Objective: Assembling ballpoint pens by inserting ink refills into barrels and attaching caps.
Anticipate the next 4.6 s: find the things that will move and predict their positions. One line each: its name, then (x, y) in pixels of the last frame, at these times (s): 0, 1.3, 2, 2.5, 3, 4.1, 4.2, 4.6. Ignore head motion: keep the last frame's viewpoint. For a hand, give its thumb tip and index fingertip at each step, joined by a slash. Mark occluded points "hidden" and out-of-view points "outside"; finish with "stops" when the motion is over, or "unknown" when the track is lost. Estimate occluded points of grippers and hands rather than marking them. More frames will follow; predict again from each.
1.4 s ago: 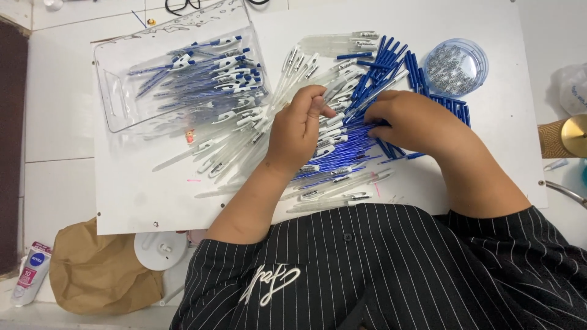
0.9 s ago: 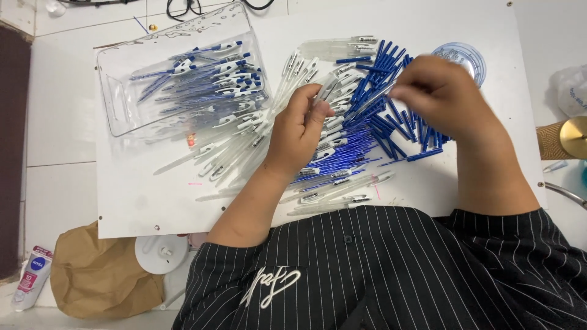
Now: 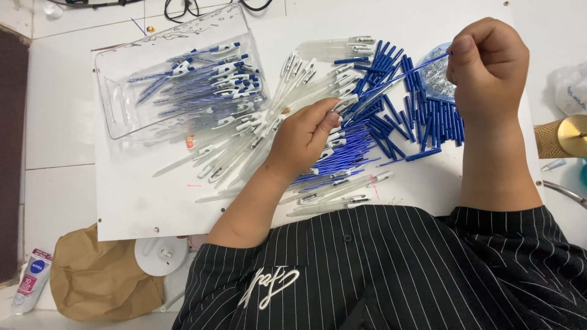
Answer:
clear pen barrel with white clip: (339, 106) (326, 101) (325, 109) (331, 109) (337, 112) (337, 109) (337, 108) (341, 112)
short blue pen plunger: hidden (377, 69) (342, 108) (383, 85) (360, 103) hidden hidden hidden
left hand: (335, 116)/(339, 100) (327, 113)/(327, 97) (332, 117)/(334, 114) (335, 117)/(336, 109) (336, 120)/(338, 109) (332, 123)/(337, 94) (331, 121)/(335, 93) (330, 126)/(340, 102)
right hand: (459, 38)/(458, 50) (390, 76)/(391, 67) (345, 123)/(339, 119) (397, 79)/(393, 66) (363, 104)/(361, 97) (365, 94)/(362, 99) (366, 90)/(361, 102) (371, 88)/(367, 115)

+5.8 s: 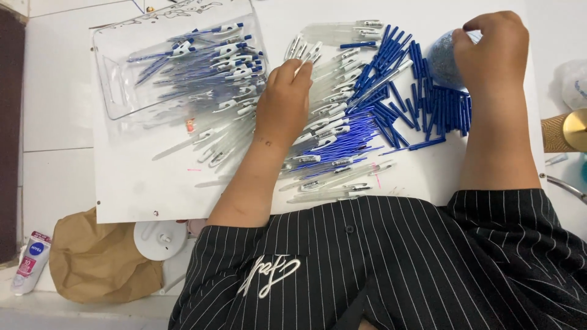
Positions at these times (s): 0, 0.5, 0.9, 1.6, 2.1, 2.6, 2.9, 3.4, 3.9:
clear pen barrel with white clip: hidden hidden hidden (313, 82) (341, 81) (353, 82) (353, 82) (356, 88) (337, 64)
left hand: (308, 83)/(310, 66) (298, 95)/(306, 71) (302, 101)/(308, 85) (307, 89)/(310, 83) (328, 95)/(331, 87) (336, 100)/(339, 88) (331, 102)/(339, 88) (334, 104)/(344, 90) (317, 85)/(327, 79)
right hand: (461, 31)/(468, 27) (454, 52)/(461, 46) (450, 52)/(458, 43) (482, 37)/(482, 39) (432, 47)/(427, 40) (395, 76)/(389, 71) (396, 75)/(391, 71) (391, 77)/(383, 64) (370, 137)/(361, 127)

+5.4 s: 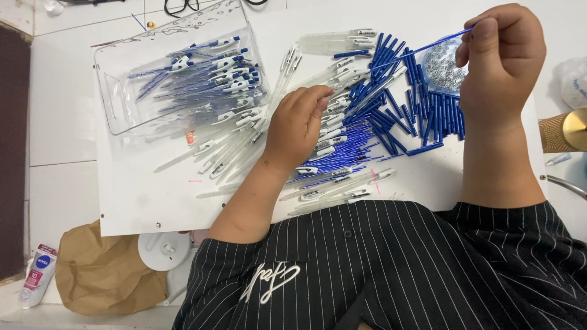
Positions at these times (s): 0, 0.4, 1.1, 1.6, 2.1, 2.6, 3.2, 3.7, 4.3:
clear pen barrel with white clip: (341, 83) (342, 84) (344, 87) (346, 87) (348, 89) (351, 92) (331, 75) hidden hidden
short blue pen plunger: hidden hidden hidden (413, 57) (416, 52) (381, 79) hidden hidden hidden
left hand: (324, 102)/(331, 92) (324, 102)/(330, 92) (324, 103)/(331, 93) (327, 104)/(333, 93) (330, 105)/(335, 94) (333, 107)/(336, 96) (317, 98)/(322, 76) (272, 79)/(276, 58) (309, 106)/(310, 101)
right hand: (485, 22)/(478, 26) (479, 23)/(474, 29) (403, 101)/(401, 92) (416, 58)/(419, 17) (419, 54)/(431, 37) (383, 77)/(378, 76) (389, 71)/(378, 58) (447, 30)/(443, 28) (455, 57)/(464, 52)

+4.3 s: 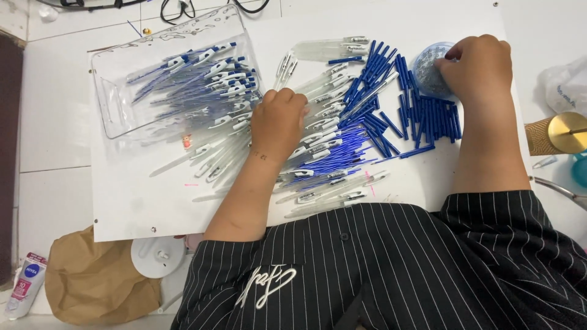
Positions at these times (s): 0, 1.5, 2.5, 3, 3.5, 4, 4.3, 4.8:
clear pen barrel with white clip: hidden (324, 97) (333, 94) (338, 102) (334, 93) (326, 85) stops
left hand: (303, 109)/(303, 105) (315, 108)/(318, 100) (314, 113)/(324, 99) (327, 112)/(327, 102) (324, 110)/(323, 98) (316, 100)/(316, 98) (320, 105)/(321, 97) (318, 104)/(319, 93)
right hand: (443, 62)/(451, 57) (455, 50)/(457, 49) (429, 40)/(429, 33) (369, 92)/(366, 86) (359, 97)/(354, 74) (364, 123)/(356, 112) (363, 119)/(355, 111) (454, 32)/(452, 42)

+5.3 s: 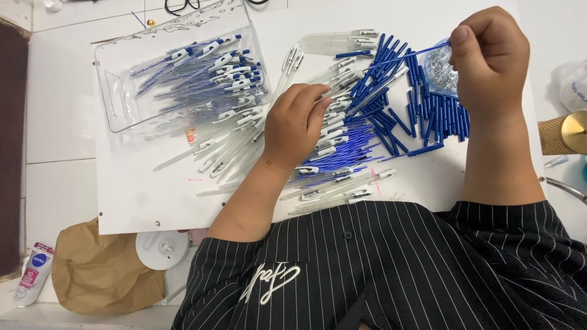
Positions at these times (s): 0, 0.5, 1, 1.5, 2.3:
right hand: (458, 28)/(460, 38) (455, 30)/(458, 40) (372, 90)/(368, 74) (365, 98)/(360, 95) (388, 79)/(383, 73)

